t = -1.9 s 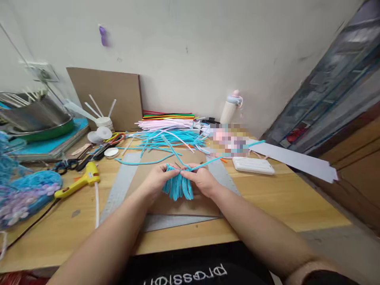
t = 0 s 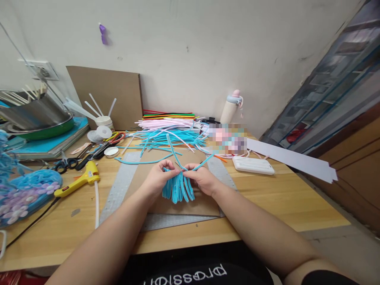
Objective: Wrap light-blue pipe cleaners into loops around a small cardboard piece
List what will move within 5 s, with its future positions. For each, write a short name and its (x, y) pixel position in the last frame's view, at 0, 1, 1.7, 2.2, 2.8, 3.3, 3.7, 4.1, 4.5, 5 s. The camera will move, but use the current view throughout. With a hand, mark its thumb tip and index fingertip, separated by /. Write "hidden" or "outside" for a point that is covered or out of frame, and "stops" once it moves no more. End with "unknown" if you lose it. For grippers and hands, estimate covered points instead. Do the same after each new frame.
light-blue looped pipe cleaner bundle: (178, 185) (179, 185) (178, 185) (178, 186) (179, 186) (178, 188) (181, 186) (181, 188) (177, 173) (182, 187)
left hand: (181, 171)/(173, 170) (182, 172)/(180, 173) (181, 171)/(179, 173) (182, 171)/(180, 173) (181, 172)/(180, 171) (180, 172)/(179, 174) (179, 174)/(177, 174) (182, 175)/(182, 175) (172, 162)/(173, 162) (182, 174)/(180, 174)
right hand: (182, 174)/(184, 174) (182, 173)/(184, 172) (181, 174)/(182, 174) (181, 176)/(182, 174) (184, 171)/(185, 169) (184, 170)/(186, 169) (186, 165)/(186, 167) (184, 167)/(184, 168) (190, 170)/(186, 165) (184, 168)/(186, 169)

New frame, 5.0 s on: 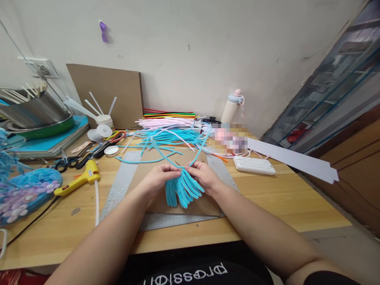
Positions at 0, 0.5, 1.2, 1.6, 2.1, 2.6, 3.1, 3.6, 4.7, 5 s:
left hand: (182, 174)/(181, 174) (183, 178)/(184, 172) (183, 174)/(185, 174) (179, 177)/(182, 177) (181, 177)/(183, 178) (183, 178)/(183, 182) (185, 178)/(184, 181) stops

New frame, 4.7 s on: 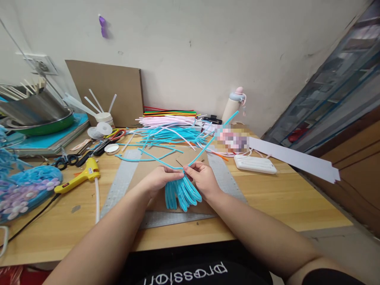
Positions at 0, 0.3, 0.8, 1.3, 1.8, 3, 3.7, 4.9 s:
light-blue looped pipe cleaner bundle: (181, 191) (182, 192) (181, 192) (179, 178) (179, 179) (179, 178) (180, 177) (179, 183)
left hand: (184, 176)/(187, 176) (185, 176)/(186, 178) (185, 177)/(185, 178) (180, 166)/(181, 171) (183, 169)/(182, 168) stops
right hand: (184, 167)/(189, 173) (184, 167)/(189, 174) (183, 168)/(187, 173) (191, 160)/(191, 162) (188, 164)/(187, 165) (186, 166)/(185, 169) (187, 165)/(189, 170) (184, 170)/(186, 168)

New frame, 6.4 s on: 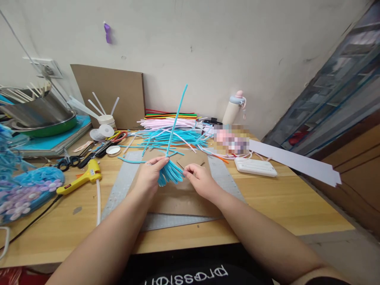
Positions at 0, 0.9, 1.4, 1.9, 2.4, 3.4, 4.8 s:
light-blue looped pipe cleaner bundle: (170, 172) (178, 183) (179, 184) (181, 181) (182, 183) (178, 191) (176, 176)
left hand: (170, 159)/(168, 158) (182, 171)/(181, 172) (183, 171)/(182, 173) (183, 171)/(183, 172) (186, 171)/(183, 172) (184, 177)/(181, 178) (183, 173)/(184, 173)
right hand: (184, 173)/(185, 177) (191, 163)/(188, 169) (186, 175)/(183, 177) (184, 170)/(185, 172) (186, 170)/(188, 178) (188, 177)/(185, 178) (186, 172)/(187, 172)

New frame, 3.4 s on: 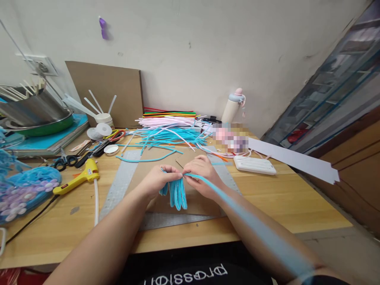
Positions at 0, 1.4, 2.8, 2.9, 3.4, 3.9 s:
light-blue looped pipe cleaner bundle: (176, 191) (175, 175) (169, 172) (170, 176) (180, 178) (182, 182)
left hand: (183, 176)/(180, 177) (182, 172)/(183, 172) (177, 169)/(177, 169) (179, 172)/(180, 171) (182, 172)/(180, 173) (183, 168)/(180, 171)
right hand: (186, 176)/(184, 177) (185, 171)/(185, 171) (186, 175)/(188, 171) (187, 172)/(186, 170) (187, 172)/(187, 169) (186, 169)/(186, 166)

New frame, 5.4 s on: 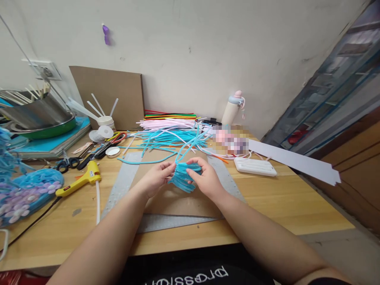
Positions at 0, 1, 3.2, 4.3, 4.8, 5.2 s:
light-blue looped pipe cleaner bundle: (182, 176) (177, 184) (169, 176) (169, 178) stops
left hand: (178, 165)/(181, 170) (173, 163)/(172, 174) (161, 156)/(161, 169) (163, 156)/(159, 170) (161, 155)/(155, 169) (161, 156)/(155, 170)
right hand: (187, 170)/(187, 165) (179, 182)/(176, 175) (182, 180)/(181, 184) (182, 183)/(177, 186) (178, 182)/(181, 190) (177, 184)/(182, 192)

